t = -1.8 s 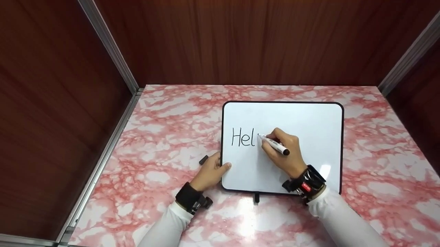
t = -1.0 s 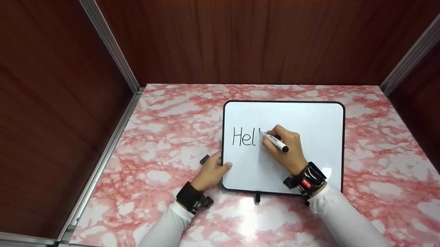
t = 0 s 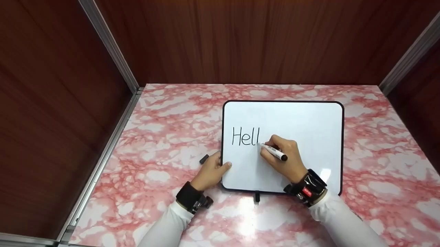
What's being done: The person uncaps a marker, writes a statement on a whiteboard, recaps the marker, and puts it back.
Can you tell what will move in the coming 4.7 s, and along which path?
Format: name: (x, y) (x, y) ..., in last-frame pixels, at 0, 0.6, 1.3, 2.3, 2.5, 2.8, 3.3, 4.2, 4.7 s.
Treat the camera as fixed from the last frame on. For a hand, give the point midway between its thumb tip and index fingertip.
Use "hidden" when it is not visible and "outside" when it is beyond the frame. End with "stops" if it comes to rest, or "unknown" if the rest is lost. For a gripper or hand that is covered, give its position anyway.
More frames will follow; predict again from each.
white marker with black end: (274, 152) (276, 153) (280, 149) (280, 152) (281, 152) (282, 152) (285, 151) (284, 146) (280, 146)
right hand: (269, 146) (273, 149) (276, 144) (275, 148) (277, 148) (278, 148) (280, 146) (278, 140) (275, 141)

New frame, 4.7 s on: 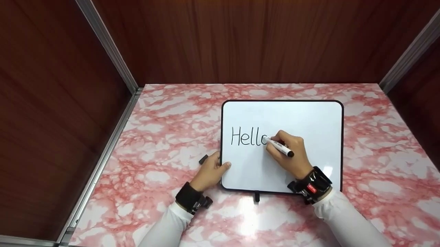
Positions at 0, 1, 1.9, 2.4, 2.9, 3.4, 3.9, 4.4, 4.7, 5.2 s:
white marker with black end: (280, 146) (295, 147) (297, 148) (297, 154) (298, 153) (301, 147) (301, 151) (302, 155) (302, 154) (306, 148)
right hand: (274, 141) (290, 139) (291, 142) (291, 149) (291, 148) (295, 142) (296, 145) (296, 149) (296, 148) (300, 142)

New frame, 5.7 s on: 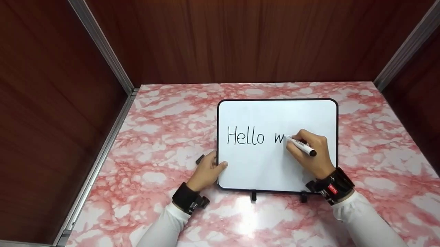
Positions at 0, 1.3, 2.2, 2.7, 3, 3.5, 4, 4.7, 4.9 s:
white marker with black end: (302, 146) (304, 150) (308, 153) (309, 149) (307, 147) (304, 148) (305, 149) (312, 147) (312, 147)
right hand: (295, 140) (297, 144) (301, 147) (304, 143) (302, 141) (298, 142) (299, 142) (306, 141) (307, 141)

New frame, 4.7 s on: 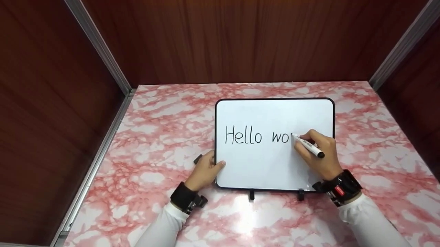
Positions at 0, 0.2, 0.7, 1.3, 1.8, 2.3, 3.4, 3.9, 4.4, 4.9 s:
white marker with black end: (309, 145) (309, 146) (309, 150) (309, 152) (311, 148) (314, 146) (316, 139) (315, 144) (314, 149) (317, 151)
right hand: (303, 139) (303, 140) (303, 144) (303, 147) (304, 142) (307, 140) (310, 132) (310, 138) (308, 144) (311, 145)

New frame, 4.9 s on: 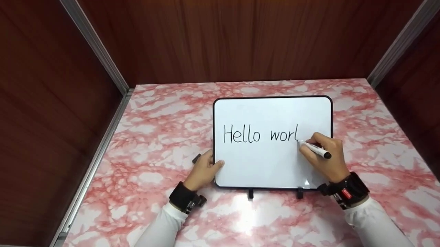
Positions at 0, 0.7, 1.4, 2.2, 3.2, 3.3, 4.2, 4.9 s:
white marker with black end: (316, 149) (319, 149) (324, 146) (319, 146) (324, 149) (324, 149) (326, 140) (324, 144)
right hand: (309, 144) (313, 143) (318, 139) (312, 139) (317, 144) (317, 143) (319, 132) (317, 136)

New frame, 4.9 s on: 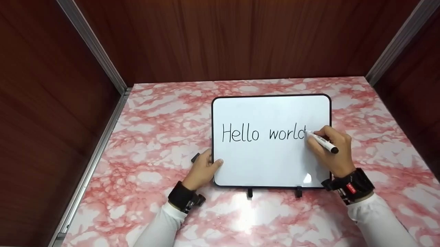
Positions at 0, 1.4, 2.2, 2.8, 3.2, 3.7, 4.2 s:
white marker with black end: (323, 142) (322, 149) (333, 140) (332, 139) (332, 142) (331, 147) (332, 150)
right hand: (316, 134) (316, 143) (327, 132) (326, 131) (326, 134) (324, 140) (325, 142)

